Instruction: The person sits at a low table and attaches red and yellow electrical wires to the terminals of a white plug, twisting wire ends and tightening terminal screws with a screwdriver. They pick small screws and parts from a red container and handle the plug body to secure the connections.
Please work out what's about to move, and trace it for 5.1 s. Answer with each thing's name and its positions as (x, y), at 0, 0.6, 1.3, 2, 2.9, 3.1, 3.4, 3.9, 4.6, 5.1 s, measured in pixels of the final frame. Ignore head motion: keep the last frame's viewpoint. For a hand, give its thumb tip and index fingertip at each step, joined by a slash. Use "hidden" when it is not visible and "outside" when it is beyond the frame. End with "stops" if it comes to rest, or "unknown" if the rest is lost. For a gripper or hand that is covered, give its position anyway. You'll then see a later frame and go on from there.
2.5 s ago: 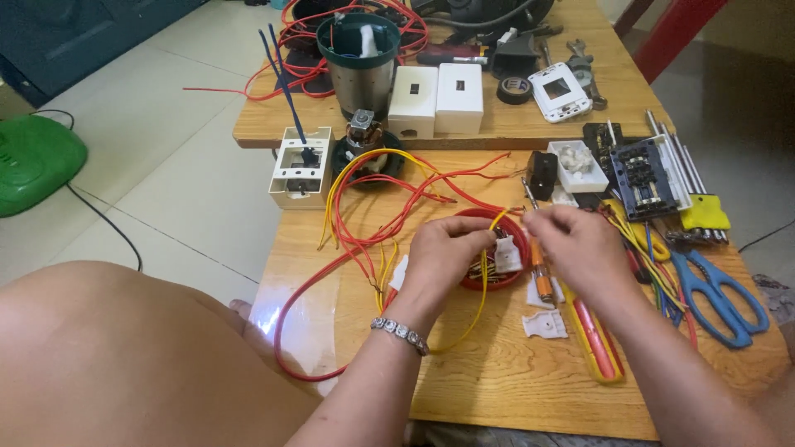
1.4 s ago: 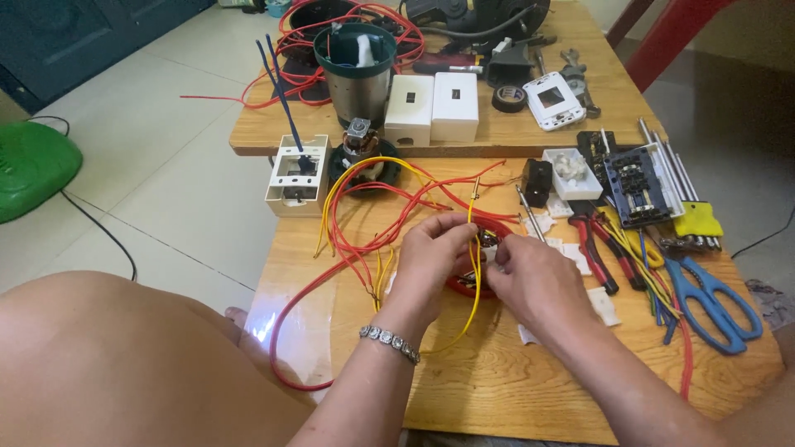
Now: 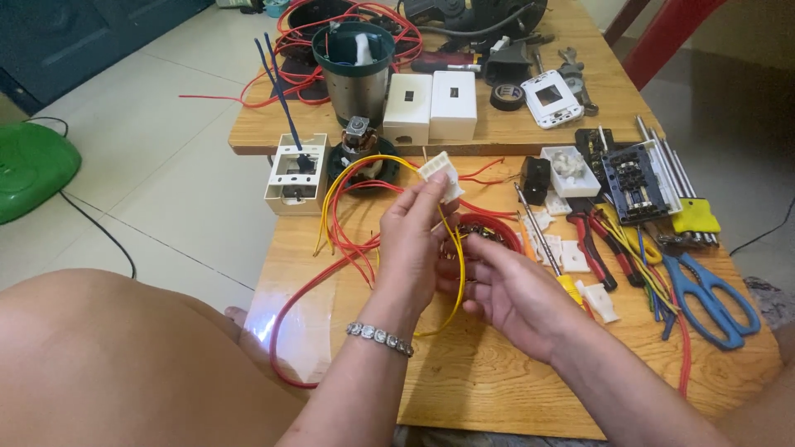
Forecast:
yellow wire with plug pins: (457, 302) (487, 309) (493, 318) (479, 322) (485, 326) (493, 321) (492, 317) (486, 322) (480, 326) (477, 330)
white plug base half: (440, 176) (436, 180) (428, 179) (450, 201) (461, 198) (458, 202) (451, 199) (455, 196) (459, 199) (461, 204)
left hand: (436, 179)/(445, 184) (435, 182)/(444, 183) (429, 182)/(434, 183) (441, 201)/(442, 186) (445, 190)/(454, 183) (442, 193)/(446, 183) (438, 191)/(447, 182) (439, 186)/(450, 181) (448, 183)/(455, 175) (459, 188)/(459, 179)
right hand: (476, 241)/(450, 252) (490, 243)/(494, 224) (516, 226)/(509, 232) (497, 231)/(482, 232) (494, 237)/(480, 244) (499, 233)/(494, 230) (498, 229)/(491, 229) (486, 236)/(475, 240) (484, 236)/(473, 240) (483, 234)/(468, 246)

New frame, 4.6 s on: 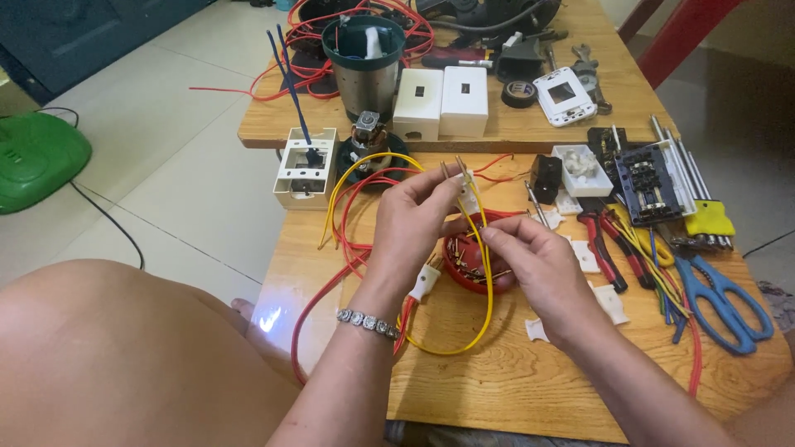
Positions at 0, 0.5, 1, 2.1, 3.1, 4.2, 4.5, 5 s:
yellow wire with plug pins: (487, 323) (483, 327) (486, 328) (497, 322) (498, 322) (509, 318) (508, 317) (506, 324)
white plug base half: (468, 195) (470, 200) (462, 208) (479, 211) (481, 210) (489, 213) stops
left hand: (457, 179)/(465, 171) (469, 184)/(469, 175) (463, 184)/(458, 185) (476, 191)/(471, 193) (479, 191)/(477, 192) (489, 193)/(487, 195) (489, 191)/(486, 192) (488, 193)/(486, 200)

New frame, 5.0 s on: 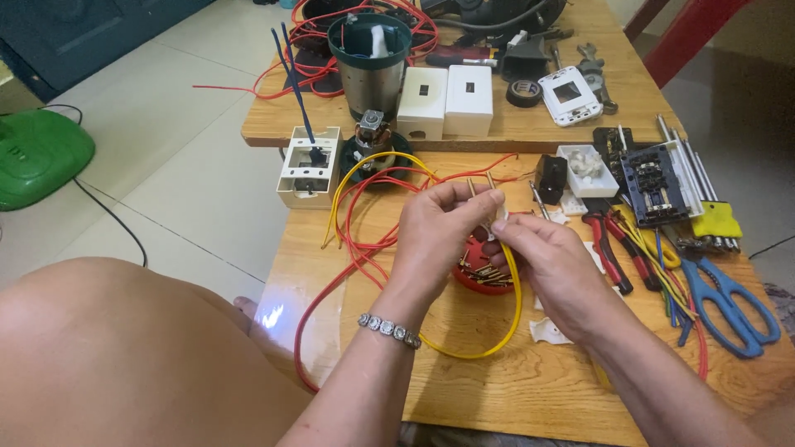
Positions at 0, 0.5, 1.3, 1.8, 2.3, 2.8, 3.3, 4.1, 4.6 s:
yellow wire with plug pins: (514, 325) (513, 326) (508, 329) (491, 327) (488, 330) stops
white plug base half: (496, 216) (499, 215) (484, 217) (453, 210) (454, 214) stops
long red-handled screwdriver: (540, 202) (540, 202) (540, 202) (540, 202) (594, 330) (600, 337) (553, 221) (543, 206) (543, 206)
left hand: (497, 193)/(495, 200) (494, 207)/(495, 203) (488, 210)/(486, 210) (456, 203)/(455, 201) (457, 209)/(452, 201) (461, 211)/(458, 209) stops
right hand: (503, 224)/(485, 234) (504, 226)/(482, 233) (507, 231)/(492, 244) (547, 253)/(539, 245) (554, 258)/(562, 256) (542, 260)/(555, 263) (556, 253)/(564, 256) (533, 253)/(539, 249) (553, 273)/(557, 265)

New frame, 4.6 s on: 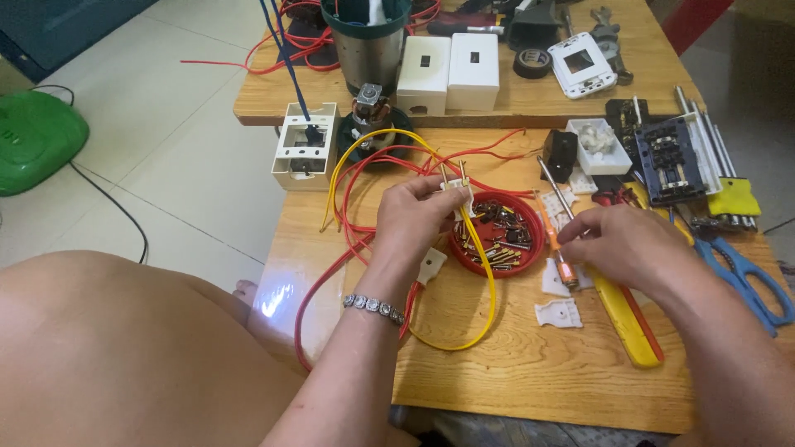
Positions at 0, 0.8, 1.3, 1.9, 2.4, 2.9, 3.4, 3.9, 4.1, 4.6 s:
yellow wire with plug pins: (491, 317) (492, 318) (492, 317) (501, 321) (507, 320) (509, 318) (511, 316) stops
white plug base half: (460, 195) (460, 196) (461, 196) (469, 214) (478, 217) (476, 216) (478, 214) (482, 212) stops
left hand: (464, 191)/(458, 187) (463, 190)/(459, 186) (465, 190)/(460, 188) (470, 204)/(468, 196) (479, 213)/(472, 201) (480, 210)/(473, 200) (483, 210)/(475, 200) (487, 208)/(482, 198) stops
right hand: (560, 255)/(565, 246) (499, 255)/(503, 249) (511, 231)/(517, 228) (518, 218)/(509, 206) (510, 223)/(501, 215) (497, 224)/(492, 223) (494, 225)/(491, 228) (495, 223)/(500, 226) (494, 221)/(491, 227) (489, 229)/(483, 239)

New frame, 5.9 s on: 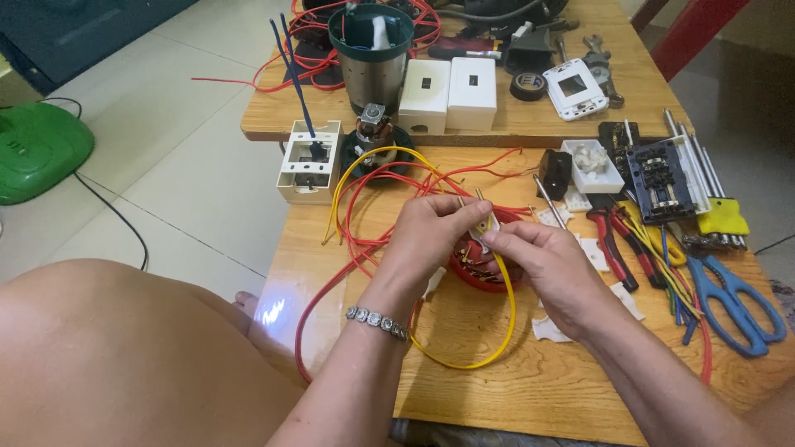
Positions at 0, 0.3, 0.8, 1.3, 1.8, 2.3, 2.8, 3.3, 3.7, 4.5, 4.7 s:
yellow wire with plug pins: (509, 330) (510, 329) (491, 334) (480, 334) (478, 329) (483, 326) (481, 327) (478, 328) (484, 325) (491, 321) (490, 321)
white plug base half: (486, 223) (486, 220) (460, 231) (463, 205) (461, 200) (468, 197) (457, 198) (456, 200) (483, 201) (505, 208) (506, 204)
white plug cover half: (548, 330) (548, 330) (548, 330) (548, 330) (548, 330) (548, 330) (548, 330) (549, 322) (519, 203) stops
white plug shell half: (554, 294) (554, 294) (554, 294) (554, 294) (557, 291) (516, 208) (545, 237) (546, 238) hidden hidden hidden
left hand: (486, 205)/(485, 214) (486, 202)/(486, 207) (463, 208)/(463, 210) (477, 218)/(471, 198) (469, 213)/(466, 195) (477, 210)/(479, 195) (467, 212)/(464, 194) (466, 212)/(461, 193) (491, 216)/(491, 198) (504, 226)/(508, 187) (523, 218)/(520, 196)
right hand: (493, 234)/(480, 245) (493, 232)/(479, 241) (563, 277)/(562, 275) (570, 282)/(562, 258) (550, 298)/(562, 281) (536, 229)/(537, 225) (560, 258)/(553, 245) (553, 335)/(551, 322) (544, 210)/(532, 199) (526, 213)/(529, 206) (532, 212)/(532, 208)

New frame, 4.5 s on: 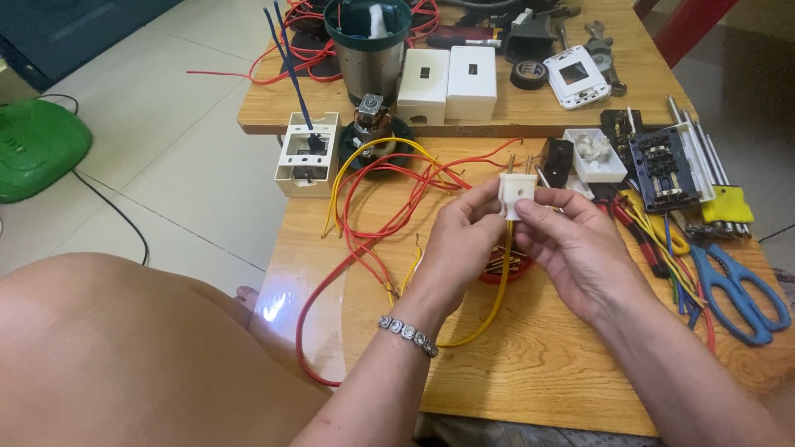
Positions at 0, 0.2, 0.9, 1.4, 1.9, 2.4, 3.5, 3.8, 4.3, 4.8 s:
yellow wire with plug pins: (493, 313) (493, 312) (493, 308) (488, 311) (483, 318) (476, 313) (364, 319) (354, 317) (353, 321) (352, 307)
white plug base half: (507, 199) (508, 194) (510, 196) (513, 205) (517, 217) (531, 206) (505, 209) (528, 216) (517, 207) (466, 183)
white plug cover half: (518, 194) (522, 190) (518, 192) (520, 201) (521, 212) (532, 202) (505, 202) (528, 210) (517, 201) (464, 178)
left hand: (506, 217)/(510, 177) (525, 208)/(523, 186) (512, 198)/(520, 179) (514, 200)/(524, 182) (510, 200)/(514, 187) (524, 221)/(521, 214) (501, 219)/(484, 210) (521, 232)/(513, 199) (511, 214)/(501, 195) (459, 191)/(449, 181)
right hand: (528, 203)/(531, 196) (535, 202)/(534, 198) (536, 191)/(528, 180) (540, 189)/(536, 193) (539, 193)/(523, 204) (550, 188)/(537, 199) (538, 192)/(521, 208) (539, 194)/(531, 203) (548, 191)/(533, 189) (522, 245)/(515, 238)

